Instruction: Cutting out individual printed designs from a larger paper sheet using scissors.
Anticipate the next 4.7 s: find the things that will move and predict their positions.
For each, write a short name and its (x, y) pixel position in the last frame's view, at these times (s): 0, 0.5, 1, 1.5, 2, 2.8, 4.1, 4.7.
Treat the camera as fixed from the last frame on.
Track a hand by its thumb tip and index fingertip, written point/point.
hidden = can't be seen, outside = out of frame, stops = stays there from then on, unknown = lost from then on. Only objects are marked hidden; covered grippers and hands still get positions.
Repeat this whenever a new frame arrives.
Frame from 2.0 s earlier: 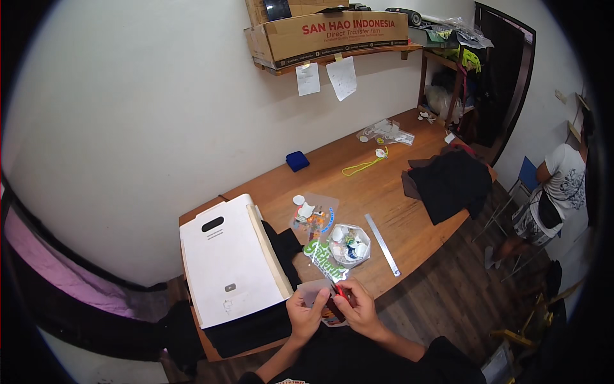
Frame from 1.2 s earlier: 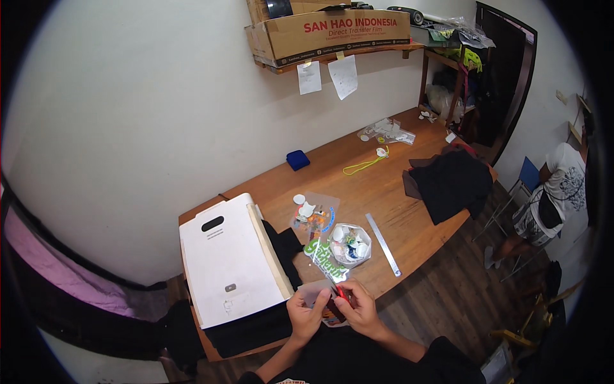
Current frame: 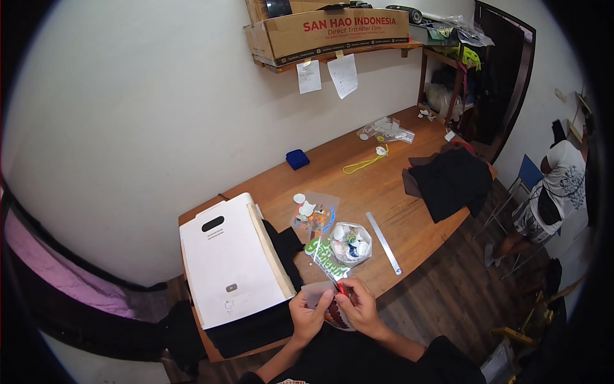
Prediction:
red thread snips: (341, 287) (340, 286) (339, 285) (340, 283) (359, 283) (372, 257) (352, 275) (365, 276)
transfer film with TEACHER print: (329, 304) (329, 306) (328, 306) (329, 306) (326, 299) (325, 297) (322, 295) (326, 272)
left hand: (325, 292)/(324, 289) (325, 294)/(324, 290) (325, 294)/(323, 291) (325, 292)/(326, 291) (323, 287)/(323, 287) (324, 287)/(323, 284) (325, 288)/(325, 282) (339, 312)/(330, 269)
right hand: (332, 296)/(335, 284) (332, 295)/(335, 283) (331, 294)/(335, 282) (333, 291)/(335, 281) (357, 276)/(350, 270) (370, 236)/(360, 245) (336, 279)/(332, 275) (339, 277)/(341, 270)

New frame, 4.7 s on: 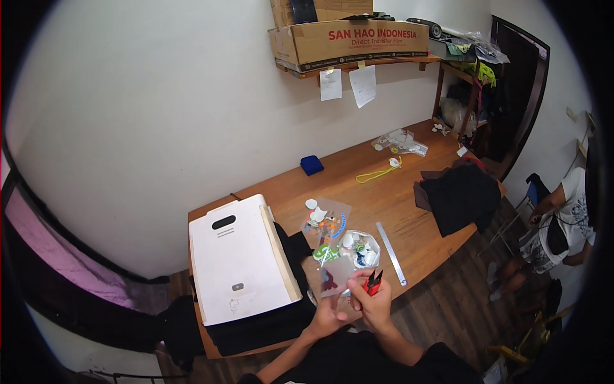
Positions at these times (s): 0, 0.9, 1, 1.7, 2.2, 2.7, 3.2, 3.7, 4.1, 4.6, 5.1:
red thread snips: (373, 284) (348, 286) (351, 285) (361, 292) (362, 293) (358, 309) (363, 295) (361, 292) (357, 302) (347, 311) (345, 308)
transfer film with TEACHER print: (335, 278) (303, 288) (307, 288) (308, 284) (299, 284) (301, 283) (321, 273) (312, 280) (298, 277) stops
left hand: (345, 318)/(338, 276) (320, 290)/(318, 284) (321, 290)/(319, 284) (294, 285)/(290, 269) (285, 278)/(289, 258) (291, 277)/(294, 258) (313, 285)/(302, 261) (326, 290)/(315, 274) (312, 285)/(301, 274) (307, 284)/(296, 274) (308, 283)/(297, 274)
right hand: (347, 283)/(350, 277) (342, 295)/(341, 279) (344, 293)/(343, 278) (342, 295)/(344, 290) (348, 296)/(349, 293) (336, 310)/(343, 297) (342, 296)/(345, 288) (347, 297)/(341, 290) (355, 309)/(347, 304) (342, 319)/(338, 311) (341, 317)/(338, 309)

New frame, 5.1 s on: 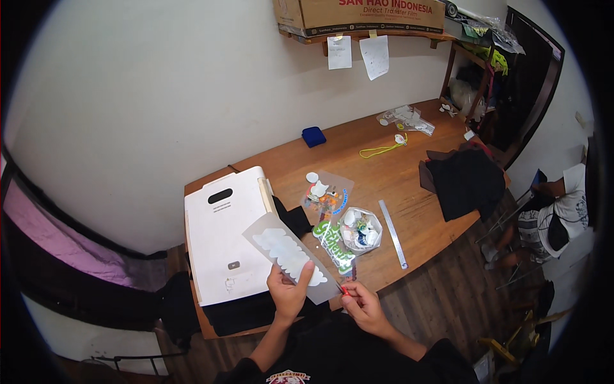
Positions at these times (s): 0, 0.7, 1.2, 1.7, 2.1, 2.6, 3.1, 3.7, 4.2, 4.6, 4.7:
left hand: (306, 264)/(295, 254) (328, 288)/(303, 254) stops

